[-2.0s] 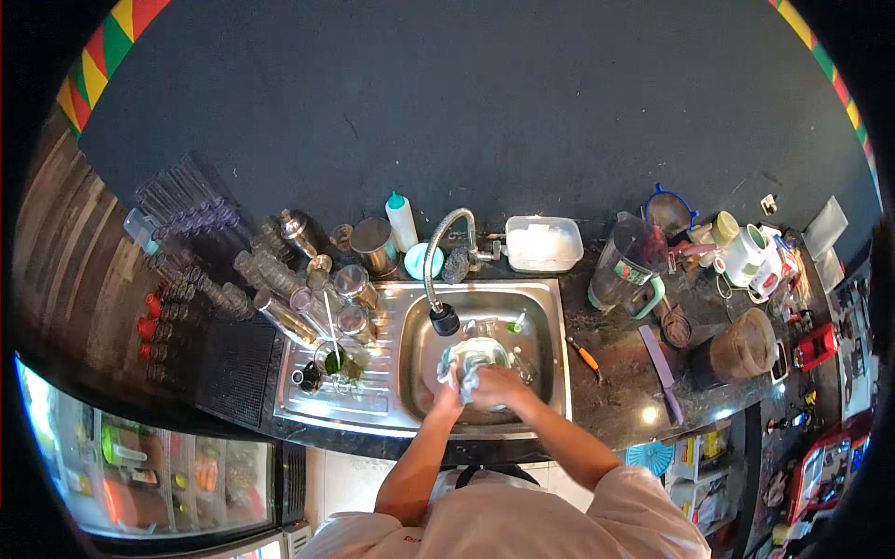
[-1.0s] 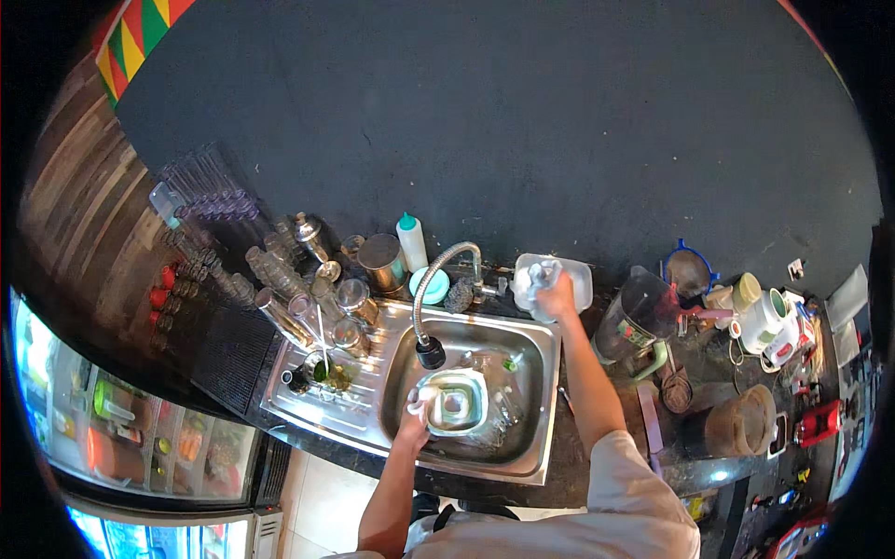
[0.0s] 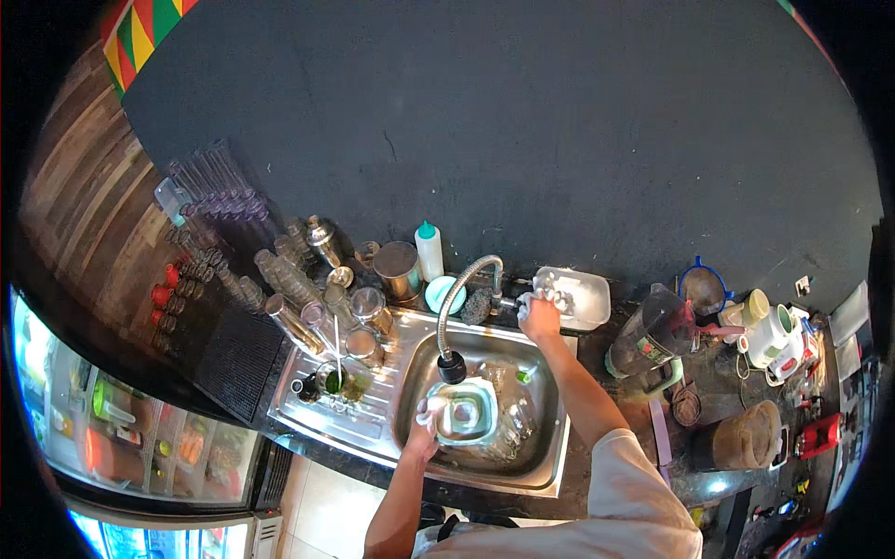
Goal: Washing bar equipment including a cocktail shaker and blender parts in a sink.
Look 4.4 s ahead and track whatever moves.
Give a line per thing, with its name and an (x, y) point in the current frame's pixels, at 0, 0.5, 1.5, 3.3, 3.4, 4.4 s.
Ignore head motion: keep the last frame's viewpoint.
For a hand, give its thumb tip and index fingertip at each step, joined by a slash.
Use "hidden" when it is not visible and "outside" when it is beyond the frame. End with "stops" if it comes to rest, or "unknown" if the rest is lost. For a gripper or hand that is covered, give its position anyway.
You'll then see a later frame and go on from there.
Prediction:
green blender lid: (463, 412) (471, 401) (463, 404) (499, 402) (504, 401) (448, 393)
left hand: (442, 408)/(442, 398) (442, 395)/(452, 392) (453, 379)/(456, 379) (479, 396)/(490, 380) (478, 398)/(490, 381) (437, 398)/(434, 380)
right hand: (528, 313)/(528, 302) (511, 339)/(516, 330) (484, 402)/(492, 393) (509, 413)/(505, 398) (512, 409)/(508, 395) (479, 394)/(484, 387)

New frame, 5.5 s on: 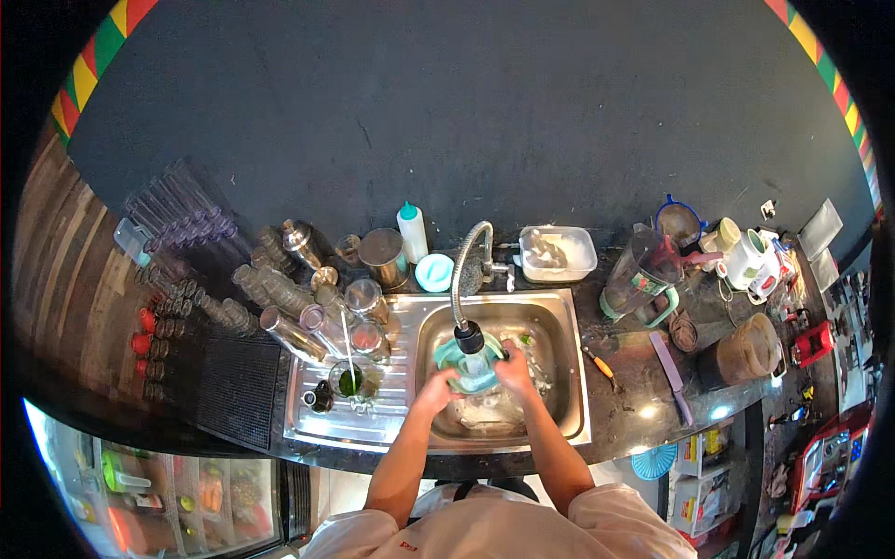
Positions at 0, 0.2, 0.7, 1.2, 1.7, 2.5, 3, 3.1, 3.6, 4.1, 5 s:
green blender lid: (470, 363) (475, 361) (482, 369) (481, 371) (496, 370) (479, 366) (479, 372) (481, 375) (483, 366) (482, 352) (480, 376)
left hand: (454, 371)/(457, 355) (444, 350)/(461, 355) (449, 350)/(460, 369) (448, 353)/(448, 356) (472, 352)/(477, 359) (448, 348)/(455, 347) (463, 352)/(475, 352) (462, 350)/(475, 355) (448, 345)/(462, 354) (428, 354)/(444, 360) (458, 367)/(480, 376)
right hand: (498, 362)/(499, 347) (501, 366)/(505, 350) (507, 356)/(502, 361) (510, 358)/(500, 370) (524, 344)/(526, 343) (505, 349)/(492, 349) (513, 351)/(512, 342) (516, 348)/(509, 345) (502, 359)/(505, 346) (496, 350)/(500, 340) (514, 361)/(512, 363)

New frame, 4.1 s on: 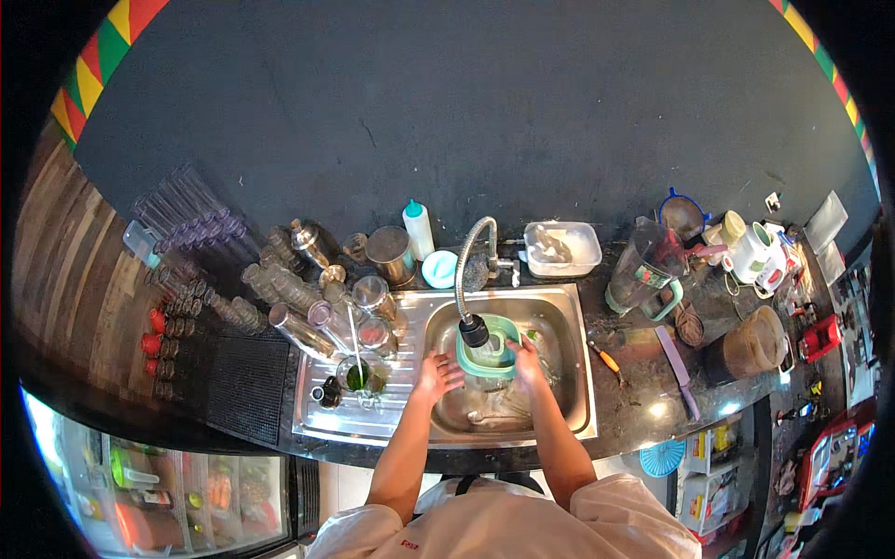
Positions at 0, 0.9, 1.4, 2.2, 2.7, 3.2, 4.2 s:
green blender lid: (488, 348) (487, 371) (459, 362) (449, 345) (486, 336) (487, 358) (485, 364)
left hand: (436, 350)/(451, 356) (465, 363)/(486, 372) (429, 340)/(448, 337) (434, 343)/(445, 349) (448, 333)/(460, 338) (467, 356)/(480, 354) (439, 355)/(452, 356)
right hand: (502, 346)/(506, 336) (520, 356)/(518, 358) (485, 348)/(475, 358) (508, 341)/(504, 352) (514, 324)/(521, 330) (515, 357)/(505, 333) (508, 353)/(507, 347)

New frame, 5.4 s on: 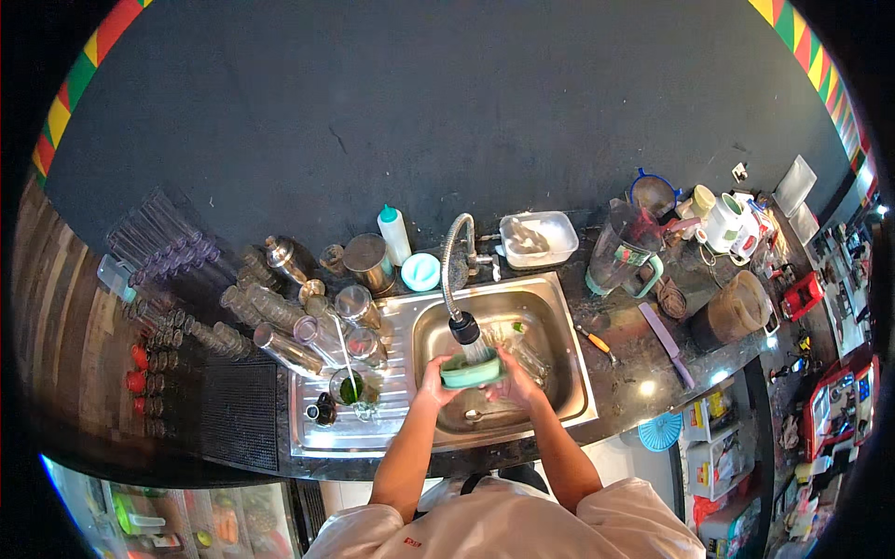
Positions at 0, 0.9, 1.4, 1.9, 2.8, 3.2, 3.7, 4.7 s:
green blender lid: (471, 372) (480, 357) (510, 352) (527, 334) (645, 212) (639, 216) (638, 213) (658, 214)
left hand: (446, 355)/(458, 349) (452, 346)/(465, 350) (484, 354)/(496, 361) (504, 358)/(499, 355) (621, 233)/(608, 232) (618, 263)/(595, 233) (634, 266)/(606, 231) (638, 273)/(609, 219)
right hand: (499, 359)/(499, 346) (500, 341)/(499, 340) (528, 326)/(521, 326) (545, 312)/(541, 302) (634, 245)/(656, 203) (630, 244)/(643, 209) (625, 241)/(643, 206) (667, 232)/(663, 214)

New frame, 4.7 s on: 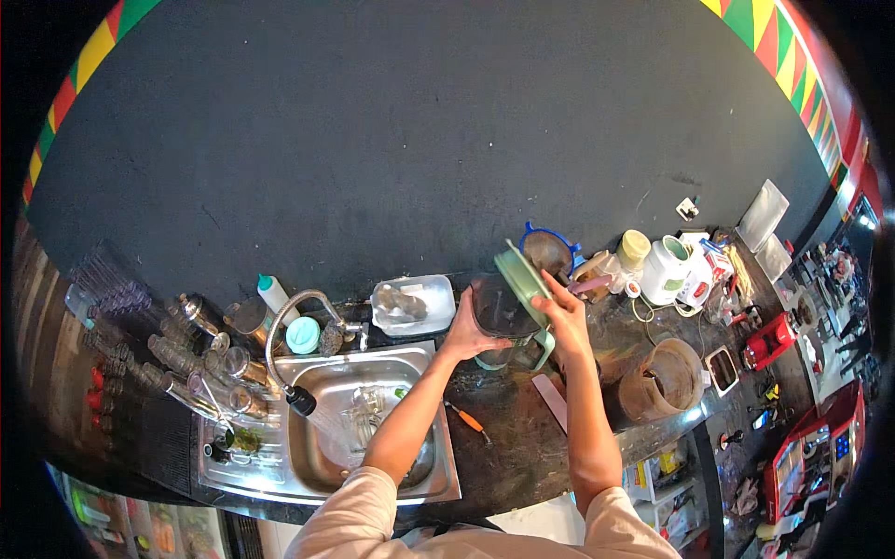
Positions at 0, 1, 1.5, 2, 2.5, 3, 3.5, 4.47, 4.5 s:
green blender lid: (523, 282) (547, 380) (506, 344) stops
clear blender jar with green handle: (506, 316) (397, 333) (357, 360) (374, 388) (379, 395) (384, 419) (372, 420) (342, 436) (341, 438)
left hand: (511, 348)/(482, 285) (419, 378)/(350, 321) (384, 400)/(312, 353) (400, 421)/(332, 388) (379, 433)/(328, 393) (355, 433)/(359, 425) (343, 409)/(362, 417) (318, 422)/(326, 422) (321, 420)/(330, 420)
right hand: (535, 304)/(542, 278) (548, 397)/(559, 381) (494, 370)/(513, 337) (488, 362)/(516, 341) (425, 377)/(425, 391) (417, 389)/(417, 400) (400, 389)/(394, 403) (369, 407)/(362, 396) (372, 405)/(363, 395)

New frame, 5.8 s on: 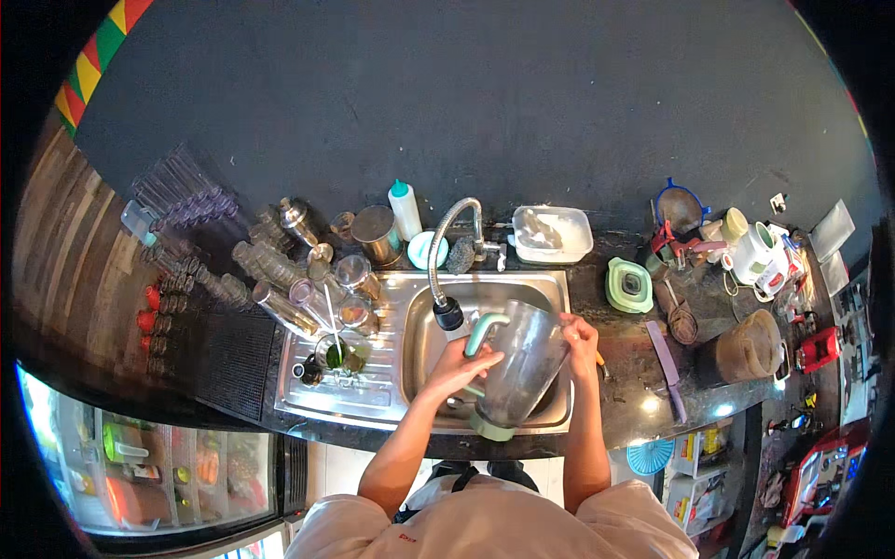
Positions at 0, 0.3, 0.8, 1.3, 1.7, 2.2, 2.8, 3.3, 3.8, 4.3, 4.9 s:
clear blender jar with green handle: (519, 368) (505, 349) (457, 355) (493, 344) (507, 336) (533, 342) (554, 354) (546, 344) (533, 331) (533, 340) (540, 328)
soapy grey sponge: (540, 231) (540, 231) (536, 218) (539, 203) (554, 220) (564, 319) hidden hidden hidden hidden hidden
left hand: (496, 353)/(487, 356) (477, 373)/(467, 371) (424, 397)/(422, 402) (464, 387)/(464, 389) (484, 370)/(480, 377) (520, 355)/(515, 346) (576, 364)/(567, 348) (499, 318)/(514, 310) (492, 310)/(519, 310) (501, 301)/(526, 305) (493, 306)/(522, 303)
right hand: (564, 329)/(568, 340) (564, 289)/(542, 291) (528, 219)/(533, 194) (549, 221)/(544, 199) (560, 223)/(551, 208) (565, 321)/(553, 310) (543, 375)/(529, 370) (540, 337)/(534, 330) (517, 349)/(513, 334) (509, 320)/(513, 312) (500, 326)/(501, 317)

